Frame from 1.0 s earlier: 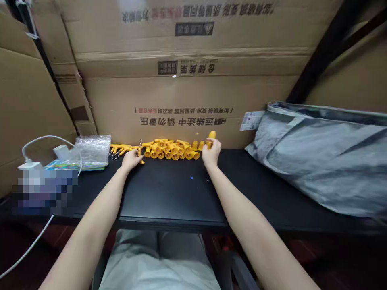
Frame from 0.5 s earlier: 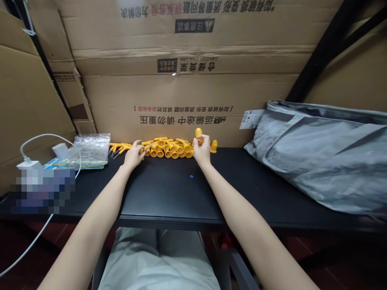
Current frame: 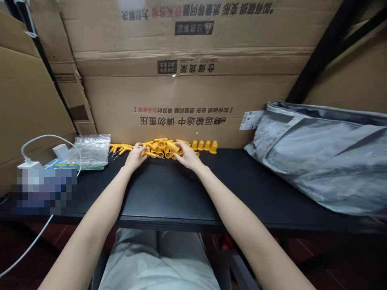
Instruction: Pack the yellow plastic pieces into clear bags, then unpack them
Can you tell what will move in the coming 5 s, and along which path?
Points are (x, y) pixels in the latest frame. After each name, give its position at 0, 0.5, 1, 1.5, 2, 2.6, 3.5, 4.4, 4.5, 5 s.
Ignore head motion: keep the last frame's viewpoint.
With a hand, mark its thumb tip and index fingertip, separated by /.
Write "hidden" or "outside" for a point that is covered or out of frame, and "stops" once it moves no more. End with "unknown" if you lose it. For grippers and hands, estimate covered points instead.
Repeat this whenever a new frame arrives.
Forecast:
yellow T-handle corkscrew: (147, 152) (147, 152) (151, 154) (153, 154) stops
yellow plastic sleeve cap: (174, 147) (170, 154) stops
left hand: (146, 155)/(148, 151) (143, 154)/(145, 150) (149, 156)/(150, 149) (150, 157)/(153, 150) (152, 157)/(153, 151) stops
right hand: (175, 154)/(173, 145) (174, 159)/(169, 153) (169, 160)/(165, 152) (171, 160)/(167, 152) (172, 147)/(172, 154) (173, 146)/(175, 160) (173, 147)/(172, 157) (170, 155)/(172, 154) (170, 153)/(173, 156) (170, 158)/(173, 152)

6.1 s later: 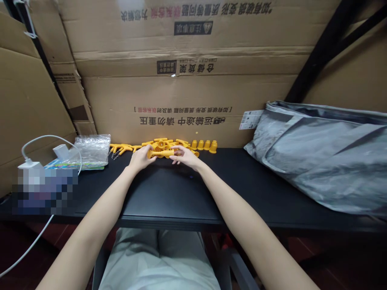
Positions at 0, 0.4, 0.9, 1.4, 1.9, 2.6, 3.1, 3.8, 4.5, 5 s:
yellow T-handle corkscrew: (155, 153) (155, 154) (155, 153) (157, 150) (184, 136) (174, 142) (174, 142) (174, 142) hidden hidden
yellow plastic sleeve cap: (169, 152) (168, 154) (169, 153) (172, 148) (197, 142) (184, 146) hidden hidden hidden hidden
yellow T-handle corkscrew: (131, 148) (131, 148) (131, 148) (131, 148) (131, 148) (131, 148) (138, 149) (141, 151) (140, 155) (139, 155)
left hand: (156, 157)/(154, 151) (156, 157)/(154, 151) (156, 157)/(154, 151) (156, 154)/(150, 139) (142, 157)/(139, 151) (143, 158)/(140, 154) (136, 151)/(137, 150) (145, 150)/(145, 152) (153, 162)/(153, 160) (153, 162)/(153, 160)
right hand: (169, 155)/(170, 152) (169, 153)/(171, 156) (170, 149)/(173, 155) (175, 144)/(176, 147) (193, 144)/(195, 137) (178, 151)/(182, 138) (182, 150)/(182, 139) (181, 149)/(180, 138) (207, 154)/(208, 149) (206, 151)/(207, 150)

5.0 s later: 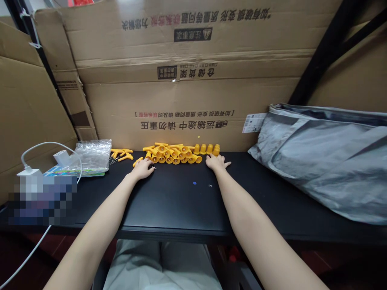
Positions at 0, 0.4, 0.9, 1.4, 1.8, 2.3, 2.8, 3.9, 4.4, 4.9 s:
yellow T-handle corkscrew: (140, 162) (141, 162) (144, 164) (149, 166) (151, 167) (154, 162) stops
yellow plastic sleeve cap: hidden hidden (209, 144) (173, 161) (172, 166) (170, 162) stops
left hand: (154, 167)/(155, 165) (154, 168)/(154, 166) (140, 166)/(142, 161) (144, 167)/(147, 165) (146, 168)/(150, 166) (153, 167)/(155, 160) (154, 163)/(155, 157) (156, 163)/(158, 159) stops
right hand: (209, 155)/(210, 155) (209, 158)/(211, 156) (207, 148)/(207, 146) (178, 166)/(172, 160) (176, 172)/(170, 165) (173, 168)/(168, 160) (173, 165)/(168, 158) (172, 155)/(174, 161) (172, 162)/(174, 157) (172, 156)/(174, 164)

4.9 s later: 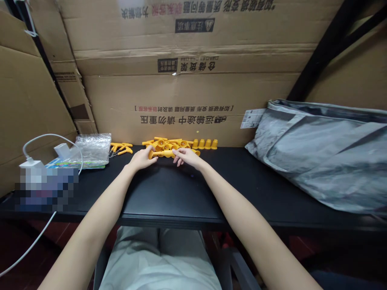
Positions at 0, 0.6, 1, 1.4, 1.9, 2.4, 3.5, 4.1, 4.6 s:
yellow T-handle corkscrew: (155, 154) (155, 153) (155, 153) (156, 154) (156, 154) (155, 154) (156, 154) (173, 130) (169, 128)
yellow plastic sleeve cap: (169, 153) (169, 152) (169, 152) (169, 153) (169, 154) (169, 154) (170, 154) (188, 138) (180, 139)
yellow T-handle corkscrew: (126, 151) (126, 151) (126, 151) (126, 151) (126, 151) (126, 151) (126, 151) (126, 151) (135, 155)
left hand: (157, 158)/(155, 152) (157, 157)/(154, 152) (157, 158)/(154, 153) (157, 158)/(154, 153) (157, 158)/(155, 153) (157, 158)/(155, 153) (159, 160)/(156, 152) (131, 155)/(125, 150) (136, 157)/(136, 152)
right hand: (171, 150)/(173, 157) (171, 155)/(171, 151) (171, 154)/(171, 151) (171, 152)/(171, 154) (171, 151)/(172, 156) (171, 149)/(173, 156) (171, 151)/(171, 153) (185, 137)/(190, 137) (175, 140)/(177, 134)

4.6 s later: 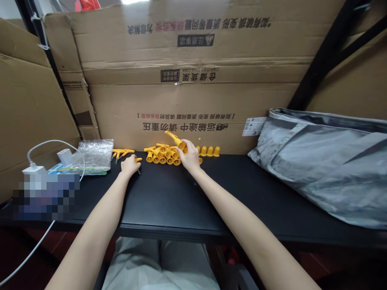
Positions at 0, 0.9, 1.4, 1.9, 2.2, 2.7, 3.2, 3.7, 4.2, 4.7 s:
yellow T-handle corkscrew: (171, 135) (185, 149) (185, 149) (185, 149) (185, 149) hidden hidden hidden hidden hidden
yellow plastic sleeve cap: (182, 146) (196, 151) hidden hidden hidden hidden hidden hidden hidden hidden
yellow T-handle corkscrew: (137, 161) (140, 162) (142, 162) (142, 162) (143, 162) (141, 165) (145, 166) (148, 161) (152, 160) (157, 163)
yellow plastic sleeve cap: (198, 150) (204, 149) (198, 149) (198, 149) (198, 149) (207, 145) (200, 142) (169, 166) (169, 163) (173, 161)
left hand: (138, 163)/(137, 158) (142, 162)/(141, 161) (142, 162)/(142, 162) (142, 163)/(143, 162) (142, 163)/(143, 162) (140, 164)/(143, 161) (140, 167)/(145, 164) (142, 163)/(147, 160) (148, 163)/(151, 159) (155, 165)/(157, 162)
right hand: (177, 148)/(179, 141) (204, 147)/(201, 145) unknown

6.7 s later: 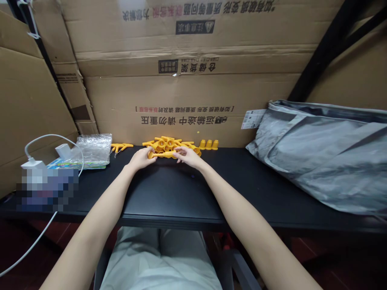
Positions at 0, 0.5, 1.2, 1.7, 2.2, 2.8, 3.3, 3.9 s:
right hand: (171, 154)/(172, 151) (171, 156)/(173, 155) (170, 154)/(172, 153) (170, 159)/(171, 155) (170, 159)/(169, 156) (169, 158)/(174, 160) (169, 160)/(167, 153) (168, 160)/(169, 159)

